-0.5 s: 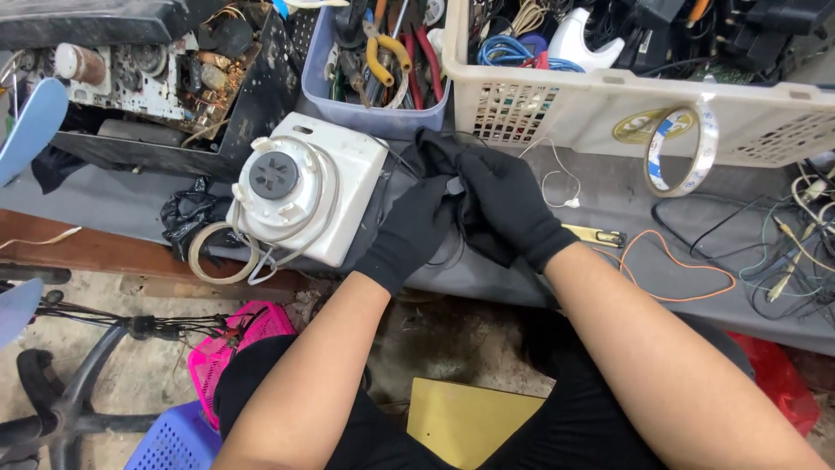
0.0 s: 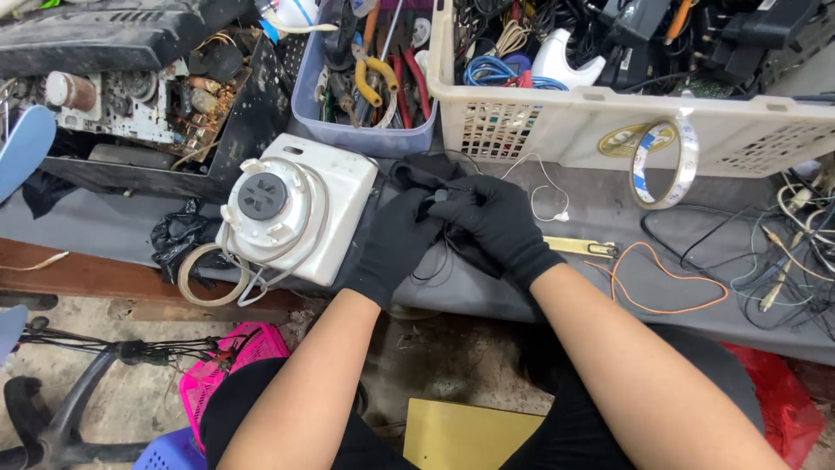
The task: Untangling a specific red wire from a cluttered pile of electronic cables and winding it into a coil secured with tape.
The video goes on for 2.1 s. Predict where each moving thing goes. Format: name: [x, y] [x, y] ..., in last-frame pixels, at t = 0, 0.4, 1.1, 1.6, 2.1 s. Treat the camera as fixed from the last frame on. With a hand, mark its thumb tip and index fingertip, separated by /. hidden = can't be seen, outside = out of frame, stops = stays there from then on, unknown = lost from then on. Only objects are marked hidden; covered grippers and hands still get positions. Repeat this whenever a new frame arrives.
black cloth: [450, 196] [452, 195] [443, 190] [465, 186] [457, 180]
left hand: [445, 214]/[439, 205] [439, 208]/[430, 198] [450, 211]/[432, 173] [447, 212]/[427, 171] [439, 214]/[421, 173]

